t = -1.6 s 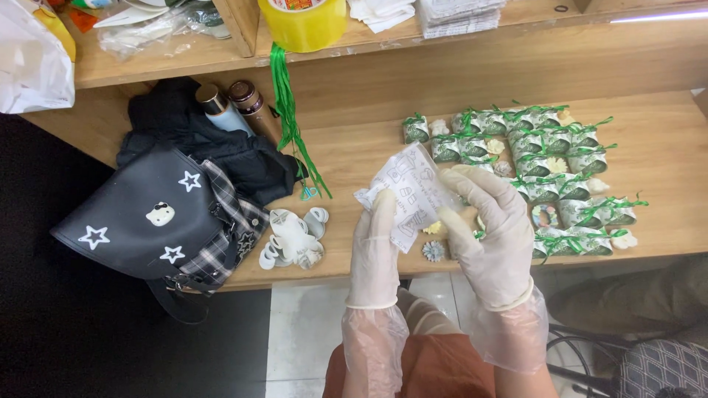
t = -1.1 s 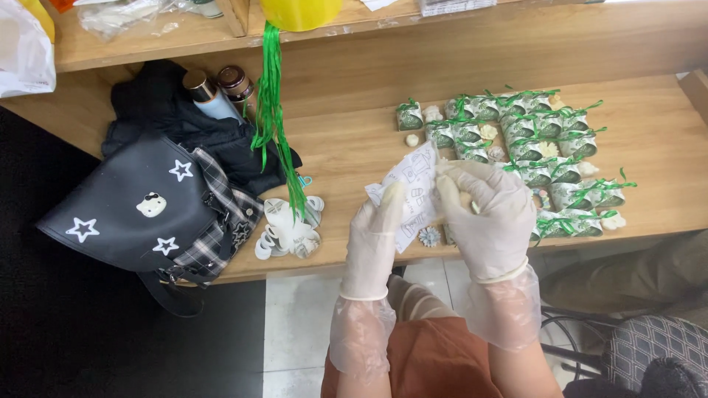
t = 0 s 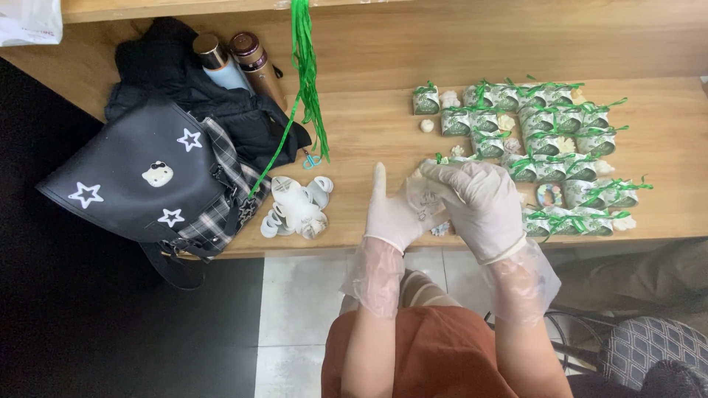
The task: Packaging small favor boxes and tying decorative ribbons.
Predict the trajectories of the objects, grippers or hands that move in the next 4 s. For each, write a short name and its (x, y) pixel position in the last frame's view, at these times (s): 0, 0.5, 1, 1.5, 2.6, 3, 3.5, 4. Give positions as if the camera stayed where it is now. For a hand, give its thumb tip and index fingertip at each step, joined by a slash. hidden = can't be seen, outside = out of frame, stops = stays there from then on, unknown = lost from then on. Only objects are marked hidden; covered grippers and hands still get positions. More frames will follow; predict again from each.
printed clear plastic packet: (426, 197) (387, 173) (385, 161) (387, 165) (346, 174) (345, 171) (346, 172) (353, 174)
pale purple daisy ornament: hidden (372, 168) (367, 160) (388, 161) (437, 131) (424, 146) stops
left hand: (375, 166)/(430, 163) (335, 171)/(340, 146) (335, 160)/(332, 130) (359, 158)/(351, 125) (312, 164)/(310, 149) (313, 160)/(313, 148) (315, 161)/(314, 149) (319, 161)/(323, 147)
right hand: (434, 183)/(430, 168) (412, 203)/(419, 202) (412, 191)/(416, 176) (406, 193)/(400, 171) (440, 124)/(442, 125) (424, 142)/(425, 141) (426, 141)/(429, 140) (459, 121)/(455, 127)

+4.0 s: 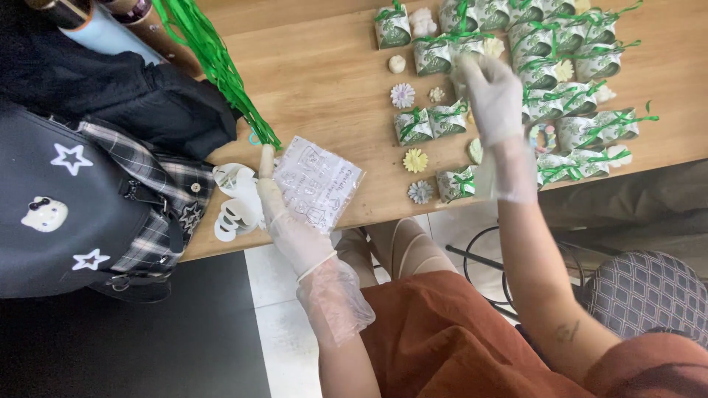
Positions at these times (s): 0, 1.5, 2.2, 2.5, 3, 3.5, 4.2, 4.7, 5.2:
printed clear plastic packet: (315, 184) (413, 188) (406, 216) (419, 229) (431, 260) (395, 194) (493, 177) (605, 112) outside
left hand: (260, 180)/(263, 146) (392, 197)/(378, 162) (391, 212)/(391, 202) (404, 217)/(403, 204) (414, 221)/(414, 217) (354, 182)/(358, 176) (661, 135)/(664, 26) outside outside
right hand: (461, 60)/(454, 65) (453, 204)/(446, 168) (493, 171)/(465, 158) (450, 205)/(438, 177) (432, 222)/(431, 213) (433, 215)/(420, 187) (488, 176)/(475, 170) (629, 122)/(605, 108) outside

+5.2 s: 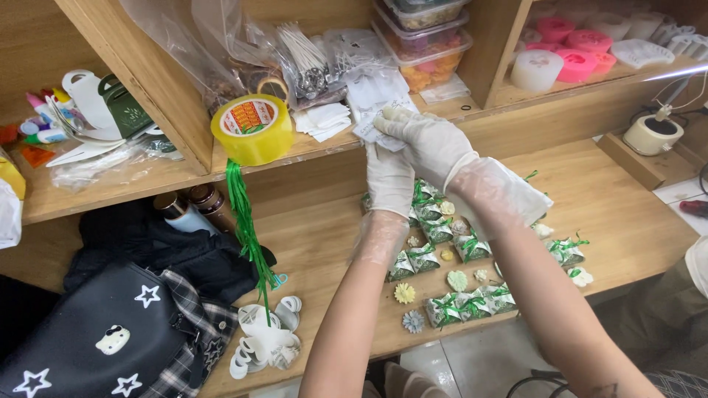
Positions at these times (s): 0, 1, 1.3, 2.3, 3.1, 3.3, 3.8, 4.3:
printed clear plastic packet: (381, 115) (376, 94) (377, 92) hidden hidden hidden hidden hidden
single green ribbon: hidden hidden hidden hidden (424, 176) (424, 176) (420, 184) (427, 200)
left hand: (403, 145)/(395, 118) (406, 147)/(401, 116) (408, 148)/(399, 126) (420, 327)/(393, 299) (377, 357)/(362, 341) (382, 355)/(368, 338) (381, 357)/(367, 336) (381, 337)/(362, 315)
right hand: (391, 143)/(374, 120) (384, 114)/(385, 110) (343, 144)/(378, 114) (439, 132)/(448, 123) (509, 213)/(511, 208) (463, 181)/(462, 174) (429, 178)/(424, 179) (443, 205)/(440, 198)

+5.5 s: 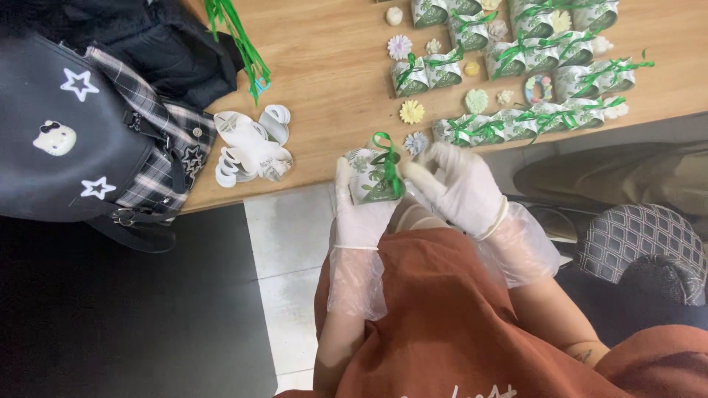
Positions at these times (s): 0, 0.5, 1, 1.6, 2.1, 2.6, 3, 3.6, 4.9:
green and white leaf-print favor box: (373, 176) (379, 183) (360, 181) (378, 183) (376, 183) (375, 183) (386, 187) (390, 186) (361, 141)
single green ribbon: (387, 160) (388, 166) (368, 163) (395, 183) (392, 185) (373, 191) (379, 193) (395, 192) (580, 119)
left hand: (341, 162)/(366, 151) (348, 168)/(372, 160) (327, 171)/(357, 157) (338, 163)/(377, 138) (338, 163)/(377, 155) (348, 167)/(388, 147) (413, 203)/(374, 163) (400, 196)/(377, 167) (364, 137)/(342, 122)
right hand: (405, 172)/(421, 180) (403, 180)/(413, 176) (405, 197)/(414, 196) (429, 179)/(431, 147) (395, 163)/(406, 172) (387, 192)/(400, 172) (395, 185)/(397, 169) (426, 173)/(434, 169) (612, 117)/(610, 116)

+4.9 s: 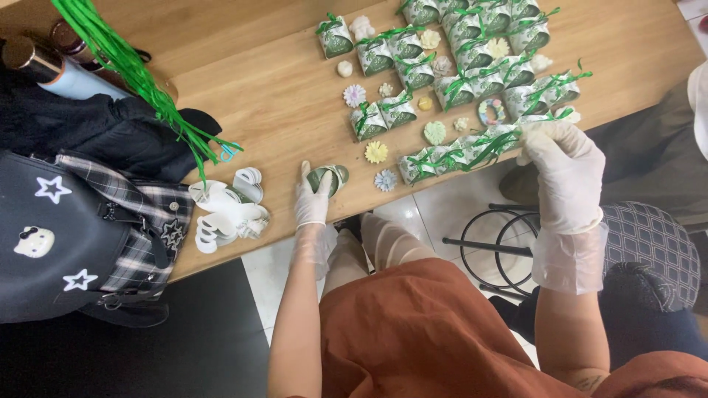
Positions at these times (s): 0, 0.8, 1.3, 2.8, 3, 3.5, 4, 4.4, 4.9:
green and white leaf-print favor box: (327, 179) (310, 185) (303, 186) stops
single green ribbon: (496, 146) (466, 161) (421, 183) (389, 199) (388, 200) (385, 210) (390, 228) (381, 220) (328, 168)
left hand: (329, 175)/(307, 163) (299, 189)/(272, 183) (399, 191)/(377, 156) (385, 198)/(382, 189) (380, 199)/(376, 188) (378, 199)/(370, 194) (378, 196)/(369, 183) (372, 219)/(394, 195) (249, 173)/(273, 175)
right hand: (531, 135)/(529, 135) (504, 145)/(502, 146) (447, 175)/(448, 170) (389, 212)/(382, 186) (388, 212)/(385, 200) (390, 211)/(386, 192) (395, 212)/(400, 213) (399, 198)/(405, 203) (381, 136)/(387, 145)

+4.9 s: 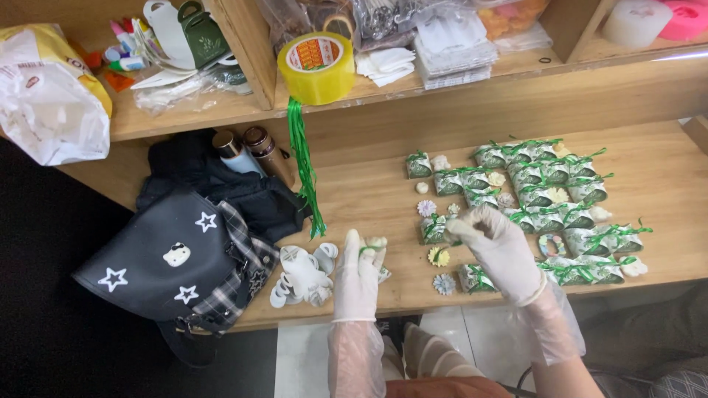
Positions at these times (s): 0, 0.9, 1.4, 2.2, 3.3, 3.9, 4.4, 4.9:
single green ribbon: (409, 243) (410, 251) (406, 254) (299, 121) (291, 94) hidden hidden hidden
yellow tape roll: (316, 66) (316, 66) (316, 66) (316, 66) (303, 72) (325, 58) (315, 71) hidden
bunch of green ribbons: (303, 160) (303, 160) (303, 160) (303, 160) (311, 154) (312, 134) (310, 150) (307, 152)
left hand: (349, 237)/(364, 244) (382, 232)/(409, 222) (409, 276)/(413, 279) (287, 151)/(288, 151) (296, 113)/(311, 131) (300, 109)/(315, 125) (298, 110)/(313, 125) (276, 173)/(277, 169)
right hand: (455, 225)/(458, 233) (423, 265)/(432, 268) (438, 245)/(417, 243) (305, 117)/(309, 107) (281, 91)/(276, 56) (309, 77)/(324, 62) (308, 97)/(311, 71) unknown

